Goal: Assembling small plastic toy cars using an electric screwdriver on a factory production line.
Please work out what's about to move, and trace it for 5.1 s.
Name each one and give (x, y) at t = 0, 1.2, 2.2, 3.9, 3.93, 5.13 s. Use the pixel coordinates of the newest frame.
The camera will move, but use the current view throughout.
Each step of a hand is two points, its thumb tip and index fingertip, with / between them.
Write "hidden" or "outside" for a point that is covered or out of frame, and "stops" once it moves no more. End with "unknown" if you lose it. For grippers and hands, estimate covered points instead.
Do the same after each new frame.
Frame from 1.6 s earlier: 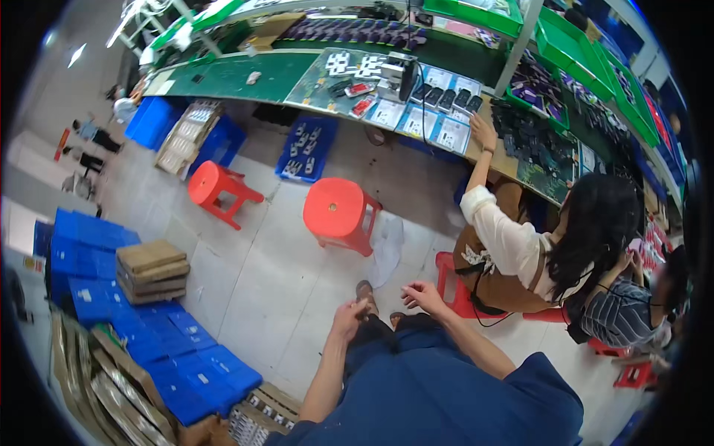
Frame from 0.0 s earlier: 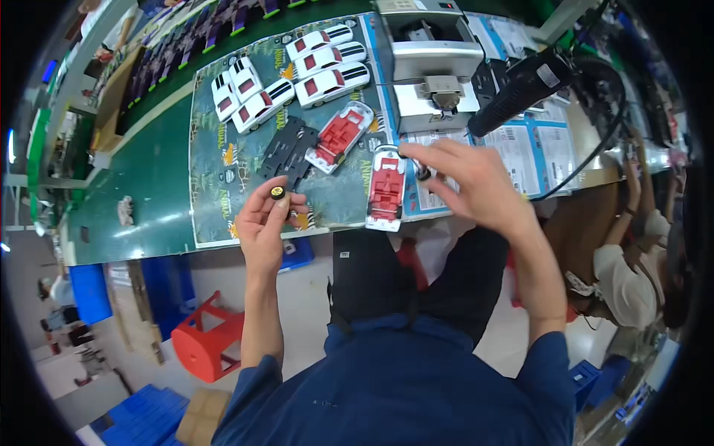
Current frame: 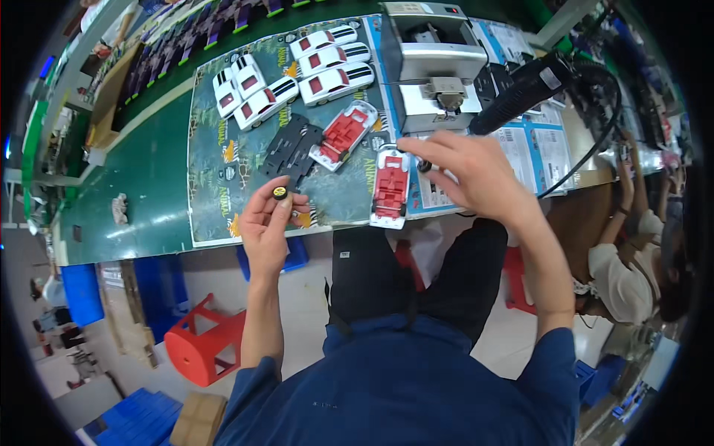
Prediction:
black toy car base plate: (283, 144) (283, 144) (283, 144) (283, 144) (283, 144) (340, 173)
left hand: (289, 198)/(289, 177) (278, 185)/(275, 160) (345, 115)/(357, 99) (373, 233)/(344, 208) (387, 235)/(354, 205) (346, 197)/(322, 189)
right hand: (438, 174)/(408, 144) (447, 181)/(432, 149) unknown

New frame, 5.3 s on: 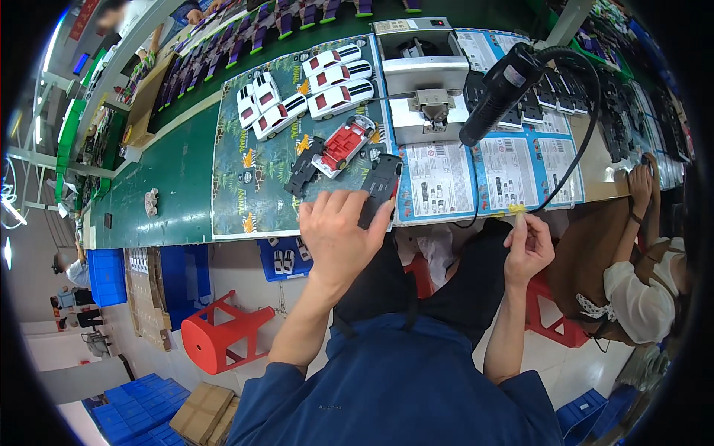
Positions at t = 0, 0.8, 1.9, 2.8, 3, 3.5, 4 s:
white toy car body with red interior: (390, 198) (382, 194) (404, 282) (397, 280) (402, 281) (400, 281) (385, 267)
black toy car base plate: (379, 186) (382, 192) (400, 293) (397, 292) (400, 291) (400, 286) (384, 269)
left hand: (384, 206)/(365, 198) (390, 194)/(362, 179) (403, 301)/(404, 283) (404, 289)/(409, 275) (406, 288)/(411, 276) (408, 276)/(413, 268) (390, 258)/(395, 246)
right hand: (519, 220)/(520, 217) (437, 226)/(439, 215) (397, 290)/(404, 271) (406, 272)/(407, 264) (405, 269)/(405, 258) (415, 261)/(407, 248) (552, 101)/(526, 56)

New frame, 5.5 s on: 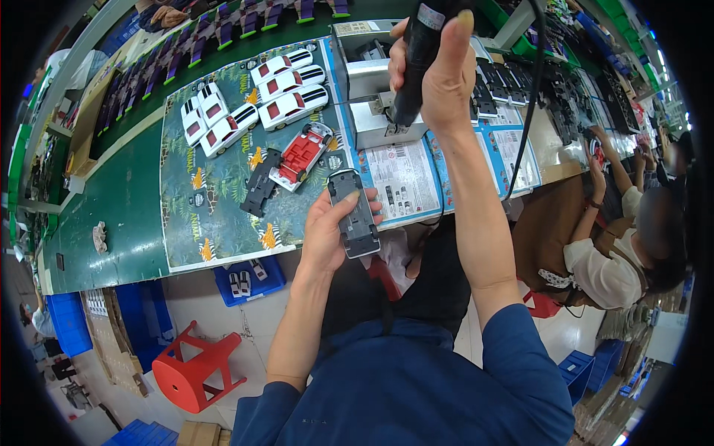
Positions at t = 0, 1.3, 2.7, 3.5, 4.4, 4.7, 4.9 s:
black electric screwdriver: (422, 54) (458, 199) (530, 190) (500, 166) (507, 175) (510, 180) (515, 188)
white toy car body with red interior: (354, 213) (357, 209) (373, 220) (383, 241) (379, 245) stops
black toy car base plate: (354, 213) (357, 209) (373, 220) (383, 242) (379, 248) stops
left hand: (355, 196)/(358, 185) (360, 186)/(358, 178) (375, 195)/(380, 187) (389, 215)/(393, 203) (388, 214)/(396, 210) (388, 216)/(399, 214) (388, 216)/(400, 214)
right hand: (458, 23)/(396, 38) (499, 252)/(398, 191) (586, 247)/(489, 202) (568, 219)/(457, 153) (576, 233)/(473, 163) (574, 239)/(475, 166) (578, 241)/(483, 168)

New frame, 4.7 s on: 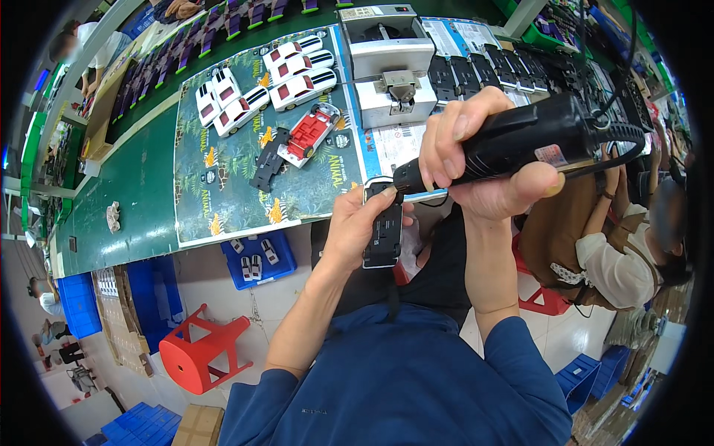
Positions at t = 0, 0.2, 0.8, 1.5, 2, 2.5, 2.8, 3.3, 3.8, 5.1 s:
black electric screwdriver: (502, 143) (507, 149) (507, 153) (509, 168) (505, 167) (500, 170) (505, 160) (513, 184) (511, 192) (497, 202)
white toy car body with red interior: (382, 223) (383, 223) (384, 227) (381, 236) (382, 238) (383, 240) (382, 240) (382, 249) (383, 251) (384, 258)
black toy car base plate: (382, 225) (383, 226) (384, 231) (381, 239) (382, 240) (383, 242) (383, 242) (383, 252) (383, 252) (384, 259)
left hand: (390, 191)/(403, 191) (391, 192)/(404, 191) (380, 189)/(401, 195) (390, 206)/(401, 205) (392, 208)/(404, 208) (392, 208)/(405, 210) (390, 211)/(404, 210) (380, 202)/(402, 220) (373, 201)/(400, 225) (402, 234)/(406, 231)
right hand: (572, 202)/(464, 127) (577, 204)/(472, 129) (583, 212)/(476, 137) (578, 240)/(480, 157) (574, 237)/(470, 158) (564, 241)/(460, 154) (590, 202)/(484, 142) (583, 250)/(495, 181) (579, 268)/(495, 184) (524, 285)/(442, 206)

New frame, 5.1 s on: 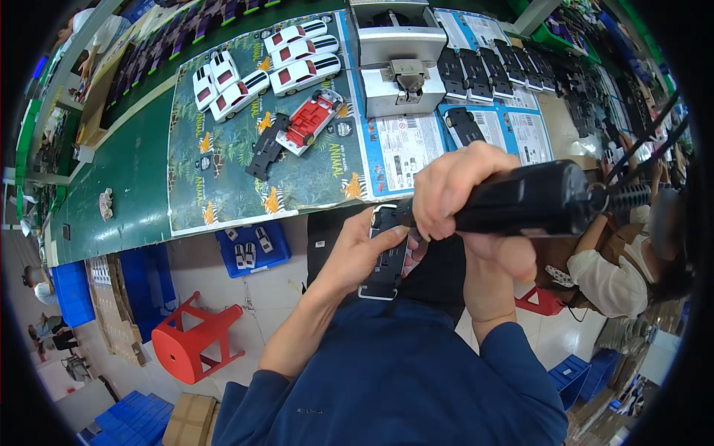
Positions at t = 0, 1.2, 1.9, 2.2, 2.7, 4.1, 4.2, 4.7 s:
black electric screwdriver: (513, 203) (530, 188) (486, 211) (483, 213) (496, 224) (423, 180) (415, 178) (386, 153)
white toy car body with red interior: (384, 252) (357, 218) (324, 213) (325, 213) (349, 206) (102, 210) (103, 207) (70, 213)
black toy car base plate: (384, 253) (360, 211) (345, 197) (346, 198) (364, 195) hidden hidden hidden
left hand: (404, 228)/(408, 226) (369, 213)/(368, 175) (356, 200)/(339, 151) (359, 201)/(343, 150) (373, 186)/(368, 160) (192, 189)/(177, 160) (191, 186)/(178, 160) (140, 187)/(122, 177)
right hand: (536, 291)/(454, 204) (593, 271)/(513, 181) (560, 285)/(451, 208) (557, 286)/(442, 215) (527, 271)/(447, 247) (510, 198)/(447, 164) (500, 192)/(442, 161) (453, 137)/(413, 126)

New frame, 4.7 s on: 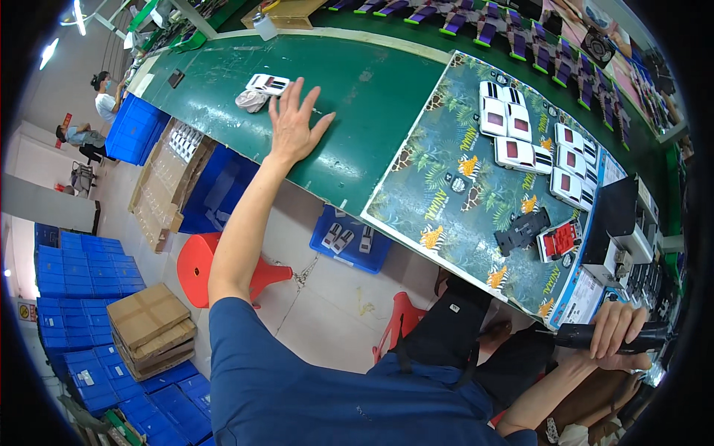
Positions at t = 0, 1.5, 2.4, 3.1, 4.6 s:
black electric screwdriver: (611, 337) (623, 415) (627, 400) (629, 404) (668, 289)
black toy car base plate: (521, 231) (519, 222) (568, 238) stops
white toy car with black base: (628, 269) (628, 269) (628, 269) (628, 269) (559, 301)
left hand: (330, 118)/(317, 90) (509, 241)/(504, 211) (554, 250)/(558, 230) (598, 309)/(597, 288) (571, 294)/(570, 283)

